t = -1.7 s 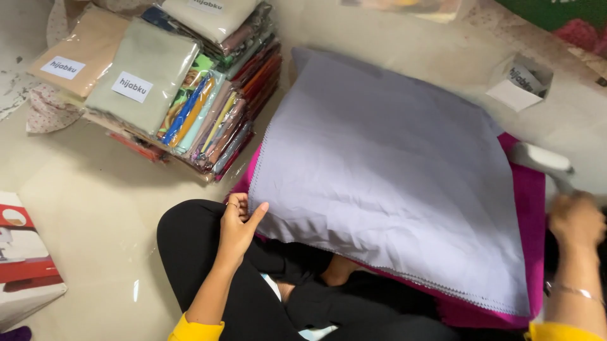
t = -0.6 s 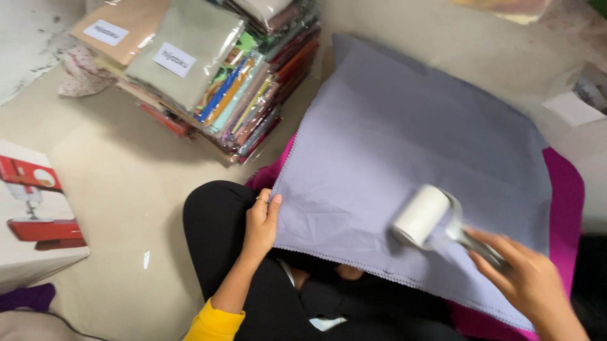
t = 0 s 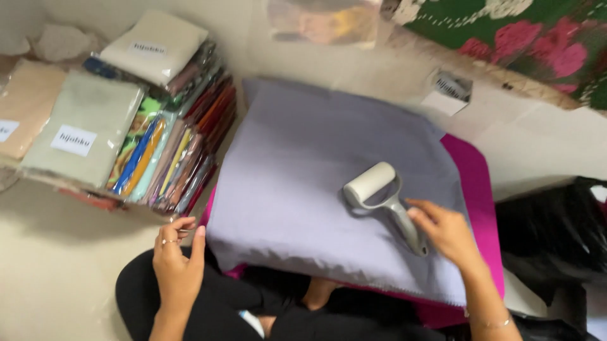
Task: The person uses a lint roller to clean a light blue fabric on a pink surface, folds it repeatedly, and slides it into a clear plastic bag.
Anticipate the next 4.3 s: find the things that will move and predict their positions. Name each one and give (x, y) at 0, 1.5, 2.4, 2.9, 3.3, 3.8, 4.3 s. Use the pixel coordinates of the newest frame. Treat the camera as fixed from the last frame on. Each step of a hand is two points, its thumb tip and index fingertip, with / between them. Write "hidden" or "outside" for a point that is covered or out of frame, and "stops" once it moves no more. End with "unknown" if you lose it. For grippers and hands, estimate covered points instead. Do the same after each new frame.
light blue fabric: (337, 185) (340, 216) (346, 210) (338, 208) (345, 197) stops
white lint roller with grey handle: (386, 199) (393, 238) (393, 238) (393, 238) (417, 233) (444, 156) (481, 298)
left hand: (203, 228)/(195, 219) (310, 102)/(305, 99) (304, 95)/(302, 89) (322, 127)/(320, 101) (325, 228)/(316, 190) (320, 227)/(311, 190) (320, 228)/(311, 190)
right hand: (416, 209)/(417, 198) (448, 149)/(456, 154) (453, 146)/(471, 141) (435, 168)/(447, 160) (427, 266)/(426, 234) (449, 171)/(449, 157) (479, 334)/(489, 300)

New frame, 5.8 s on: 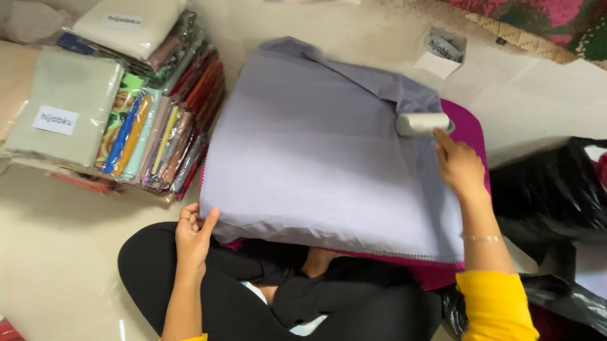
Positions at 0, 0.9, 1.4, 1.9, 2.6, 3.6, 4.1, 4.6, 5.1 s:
light blue fabric: (332, 156) (328, 162) (336, 165) (330, 167) (328, 166) (326, 175) (328, 174) stops
white lint roller with grey handle: (430, 131) (423, 212) (219, 165) (388, 216) (285, 228) (252, 97) (401, 190) (432, 127) (458, 252)
left hand: (215, 210)/(203, 203) (215, 226)/(219, 217) (205, 229)/(213, 225) (203, 232)/(212, 226) (199, 237)/(203, 227) (199, 225)/(206, 217) (201, 227)/(206, 218) (199, 226)/(202, 215) (198, 223)/(202, 214)
right hand: (440, 149)/(438, 131) (449, 234)/(436, 214) (250, 169)/(234, 162) (424, 228)/(403, 213) (327, 233)/(304, 225) (271, 106)/(268, 96) (417, 217)/(415, 191) (437, 144)/(438, 133) (462, 282)/(467, 254)

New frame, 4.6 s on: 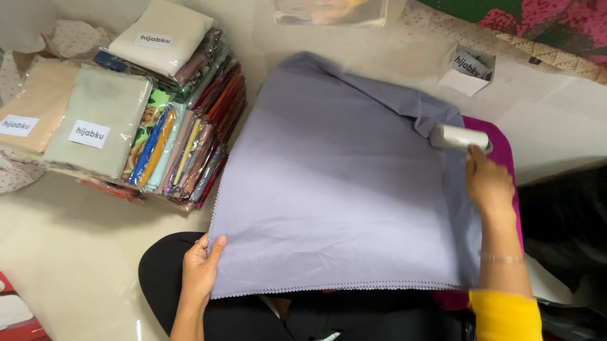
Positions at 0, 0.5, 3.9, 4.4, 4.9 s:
light blue fabric: (346, 185) (352, 183) (366, 217) (359, 199) (359, 199)
white lint roller with grey handle: (467, 145) (497, 280) (507, 172) stops
magenta cloth: (503, 156) (503, 156) (503, 156) (382, 115) (380, 112)
left hand: (224, 237)/(226, 225) (223, 234)/(226, 225) (239, 266)/(218, 261) (262, 99)/(259, 97) (259, 75)/(260, 79)
right hand: (470, 161)/(470, 149) (496, 311)/(502, 280) unknown

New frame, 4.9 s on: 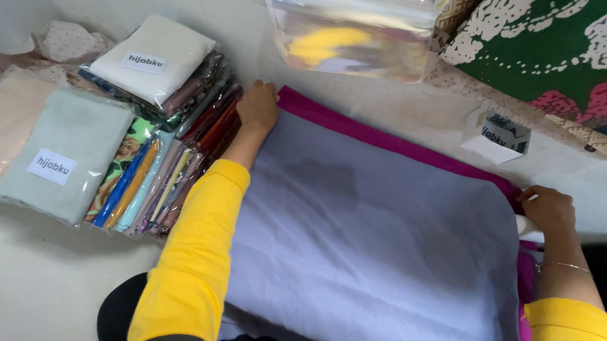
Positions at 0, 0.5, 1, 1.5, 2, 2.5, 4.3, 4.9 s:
light blue fabric: (370, 232) (370, 232) (370, 232) (370, 232) (370, 232) (369, 204) (381, 178) (384, 192)
magenta cloth: (394, 144) (395, 135) (398, 148) (387, 123) stops
left hand: (275, 96)/(275, 100) (272, 95)/(274, 95) (286, 107)/(266, 105) (284, 106)/(272, 96) (228, 270)/(218, 253) (222, 248)/(213, 244) (244, 169)/(256, 165) (265, 173)/(254, 163)
right hand: (530, 199)/(519, 200) (531, 197)/(531, 193) (534, 210)/(529, 212) (570, 225)/(574, 224) (496, 329)/(502, 327) outside (553, 280)/(555, 271) (509, 274)/(508, 284)

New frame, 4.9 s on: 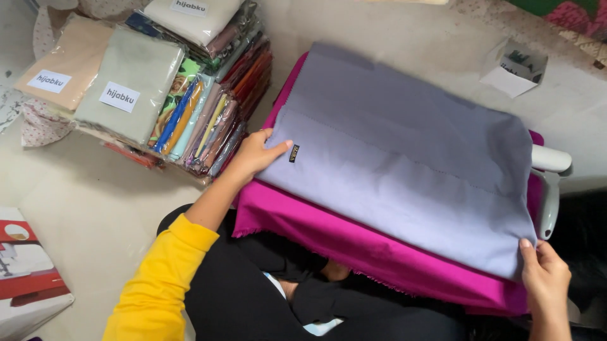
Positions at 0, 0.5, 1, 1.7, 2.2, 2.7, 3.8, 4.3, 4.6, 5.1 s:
light blue fabric: (403, 161) (413, 151) (447, 136) (395, 184) (389, 183) (382, 190) (387, 185) (378, 187) (374, 181) (369, 187)
white lint roller with grey handle: (551, 178) (551, 178) (551, 178) (551, 178) (551, 178) (551, 178) (546, 155) (502, 161) (408, 100) (431, 171)
left hand: (288, 140)/(275, 133) (291, 119)/(286, 122) (280, 63)/(269, 65) (263, 185)/(240, 194) (252, 201)/(249, 196) (301, 109)/(316, 92) (328, 104)/(330, 90) (355, 84)/(345, 77) (351, 76)/(345, 72) (354, 90)/(349, 73)
right hand: (524, 241)/(523, 251) (548, 203)/(545, 210) unknown

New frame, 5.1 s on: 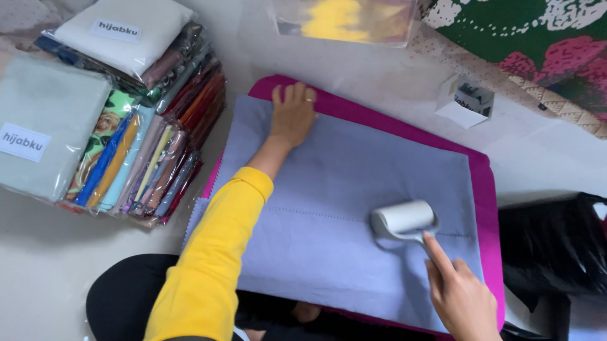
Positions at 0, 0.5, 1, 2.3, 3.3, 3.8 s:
light blue fabric: (341, 213) (341, 219) (357, 203) (348, 217) stops
white lint roller with grey handle: (414, 231) (461, 172) (409, 198) (250, 153) (373, 133) (454, 217)
left hand: (320, 114)/(314, 98) (359, 169)/(360, 145) (255, 129)/(244, 120) (232, 176)/(225, 159) (295, 152)/(283, 124) (369, 174)/(366, 146)
right hand: (426, 263)/(428, 230) (464, 196)/(467, 177) (441, 223)/(429, 196) (286, 173)/(268, 157) (380, 155)/(379, 132) (456, 247)/(461, 218)

